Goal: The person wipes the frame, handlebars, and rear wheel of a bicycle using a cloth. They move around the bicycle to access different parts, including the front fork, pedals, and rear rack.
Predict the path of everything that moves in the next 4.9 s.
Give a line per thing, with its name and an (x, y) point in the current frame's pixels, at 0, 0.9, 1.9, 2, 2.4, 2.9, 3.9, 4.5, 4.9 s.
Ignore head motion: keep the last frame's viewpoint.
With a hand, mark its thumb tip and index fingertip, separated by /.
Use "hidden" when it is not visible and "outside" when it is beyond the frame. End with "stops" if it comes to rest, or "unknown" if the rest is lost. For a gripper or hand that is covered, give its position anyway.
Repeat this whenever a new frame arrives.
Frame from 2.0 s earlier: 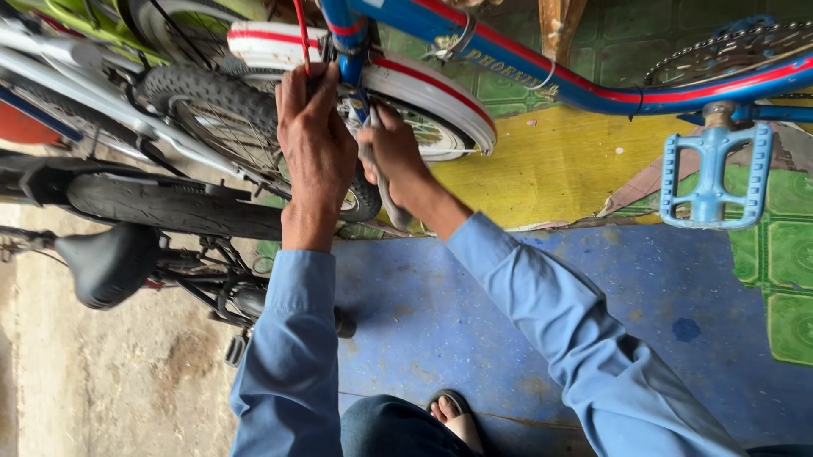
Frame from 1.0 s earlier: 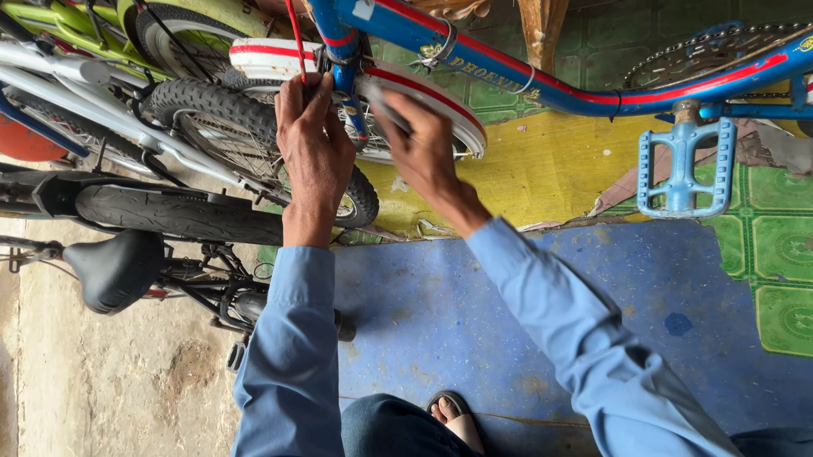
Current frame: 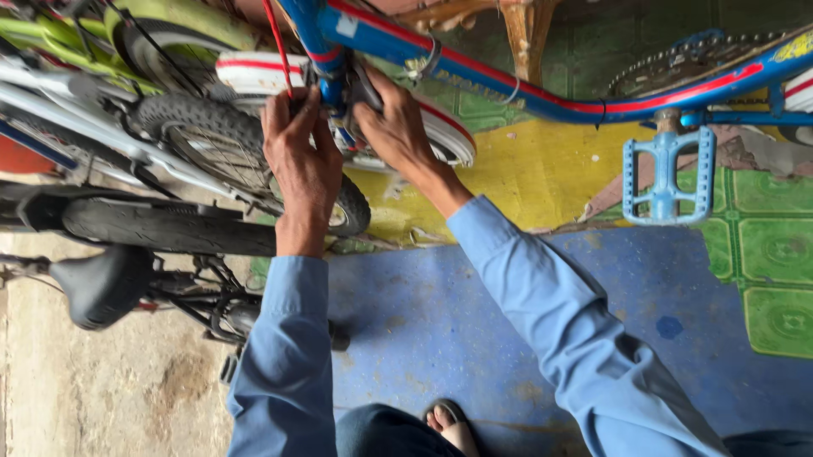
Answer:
grey cloth: (361, 95) (385, 102) (484, 120) (472, 164) (466, 180) (442, 205) (312, 174) (246, 56) (240, 66)
left hand: (318, 118)/(318, 89) (313, 113)/(317, 85) (325, 123)/(321, 89) (323, 126)/(322, 92) (317, 128)/(311, 93) (321, 127)/(313, 87) (281, 166)/(298, 166) (268, 60)/(262, 29) (228, 59)/(224, 24)
right hand: (357, 102)/(349, 51) (387, 118)/(390, 55) (441, 147)/(471, 105) (455, 158)/(486, 114) (451, 163)/(461, 140) (439, 164)/(431, 157) (362, 201)/(335, 162) (438, 82)/(453, 57) (436, 85)/(455, 62)

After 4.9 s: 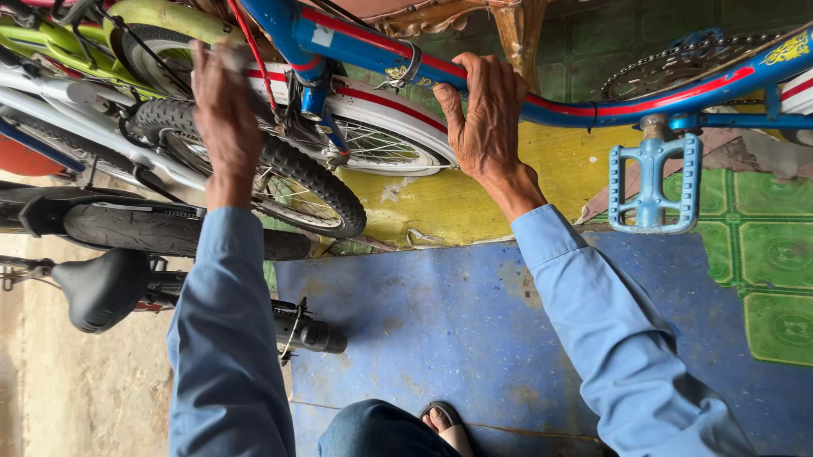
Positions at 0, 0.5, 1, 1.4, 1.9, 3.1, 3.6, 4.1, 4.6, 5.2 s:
grey cloth: (236, 70) (268, 112) (285, 114) (256, 102) (313, 170) (388, 176) (438, 178) (456, 184) (430, 178) (403, 176)
left hand: (223, 63)/(220, 27) (239, 65)/(235, 33) (261, 87)/(277, 49) (210, 42)/(228, 61) (289, 167)/(302, 158) (354, 149)/(366, 141) (405, 152)/(416, 146) (454, 157)/(459, 159) (428, 170)/(428, 162) (405, 180)/(417, 155)

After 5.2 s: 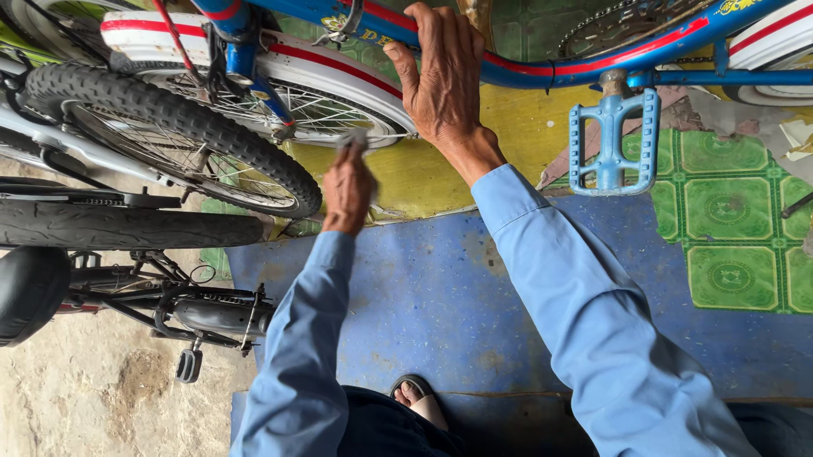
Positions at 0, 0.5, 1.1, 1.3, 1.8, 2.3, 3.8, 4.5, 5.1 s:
grey cloth: (357, 150) (399, 170) (336, 151) (335, 151) (335, 136) (331, 131) (441, 50) (470, 42) (488, 51)
left hand: (359, 154)/(370, 126) (373, 157)/(383, 125) (313, 130)/(291, 120) (314, 123)/(264, 110) (301, 104)/(268, 76) (335, 119)/(313, 95) (268, 146)/(239, 152) (261, 134)/(243, 139) (338, 71)/(311, 72)
right hand: (388, 44)/(407, 9) (392, 43)/(410, 5) (391, 44)/(412, 4) (390, 44)/(411, 7) (392, 44)/(411, 7) (391, 38)/(410, 7) (438, 62)/(451, 27) (463, 56)/(475, 28) (478, 65)/(492, 30)

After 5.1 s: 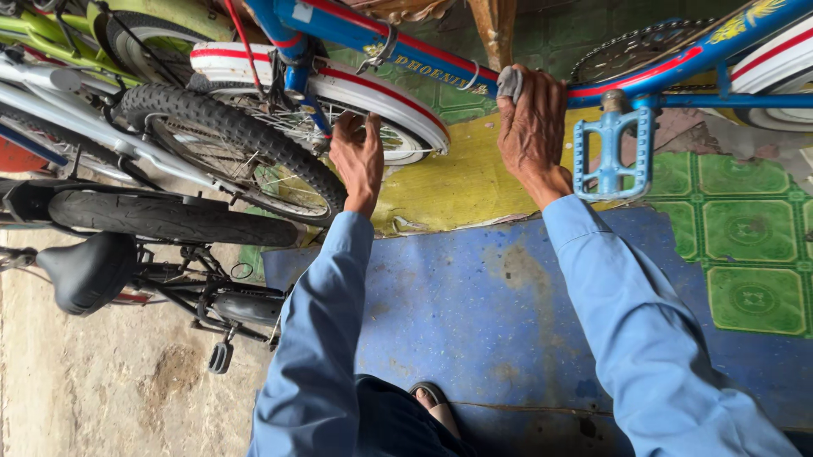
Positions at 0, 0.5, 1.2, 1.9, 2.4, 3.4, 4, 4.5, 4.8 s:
grey cloth: (511, 84) (507, 89) (519, 120) outside outside outside (809, 105) outside outside
left hand: (375, 99)/(351, 100) (373, 99)/(334, 94) (367, 101)/(336, 91) (562, 117)/(535, 81) (681, 137)/(651, 94) (667, 141)/(649, 114) (664, 138)/(649, 110) (780, 66)/outside outside
right hand: (501, 96)/(515, 66) (500, 100)/(515, 72) (514, 138)/(525, 109) outside outside (798, 93)/(798, 114) outside outside outside

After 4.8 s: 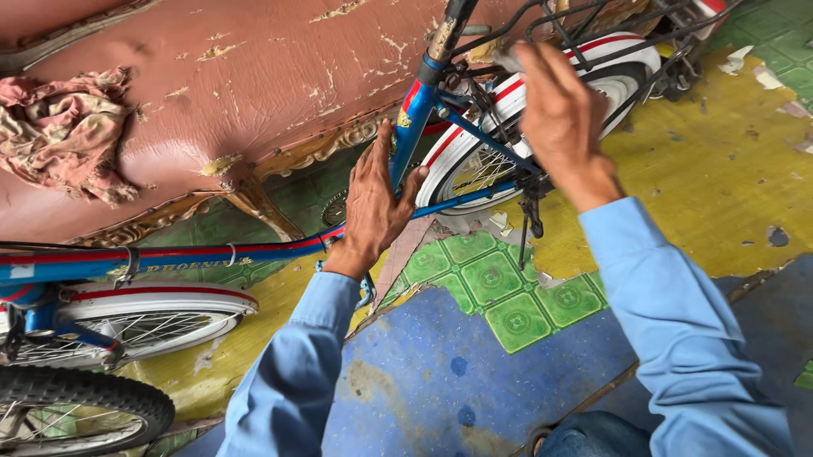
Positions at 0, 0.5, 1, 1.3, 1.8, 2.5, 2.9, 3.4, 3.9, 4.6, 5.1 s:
grey cloth: (514, 60) (594, 53) (437, 182) (392, 209) (381, 242) (418, 258) (382, 274) (387, 279) (371, 279) (378, 280) (375, 289)
left hand: (424, 171)/(382, 119) (418, 179)/(383, 127) (366, 191)/(359, 176) (353, 221)/(351, 225) (350, 226)/(350, 220) (338, 246)/(358, 246) (347, 266)/(360, 260) (337, 272)/(350, 263) (330, 286)/(346, 273) (361, 264)/(355, 255) (356, 279)/(358, 272)
right hand: (527, 72)/(516, 42) (603, 72)/(610, 37) (444, 172)/(436, 153) (401, 185)/(406, 168) (376, 251)/(363, 232) (413, 237)/(411, 232) (380, 248)/(370, 242) (382, 256)/(384, 252) (392, 285)/(388, 279) (380, 290)/(375, 285) (380, 285)/(377, 284)

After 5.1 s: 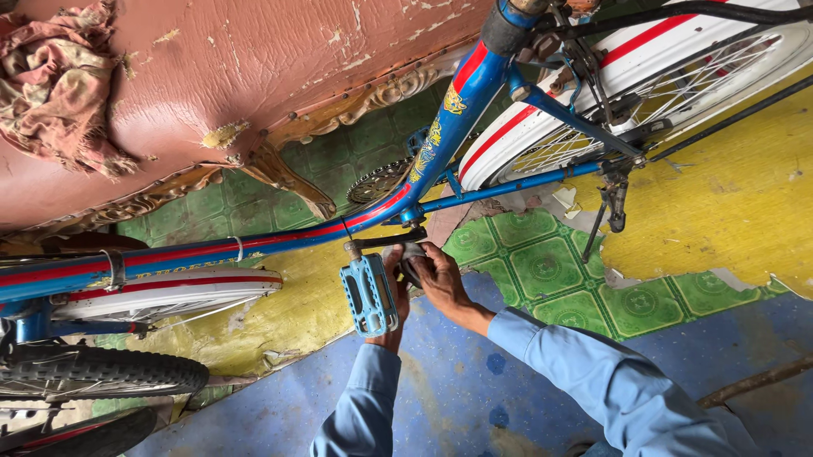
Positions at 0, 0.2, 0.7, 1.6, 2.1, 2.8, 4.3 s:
grey cloth: (409, 260) (408, 264) (412, 259) (447, 244) (464, 232) (421, 246) (366, 283)
left hand: (389, 249)/(391, 240) (397, 248)/(391, 236) (406, 251)/(398, 234) (396, 244)/(392, 209) (400, 259)/(394, 228) (394, 246)/(399, 240) (350, 252)/(356, 247)
right hand: (415, 257)/(412, 254) (419, 265)/(419, 253) (410, 263)/(409, 255) (435, 218)/(428, 220) (467, 203)/(468, 201) (425, 240)/(419, 217) (385, 302)/(357, 271)

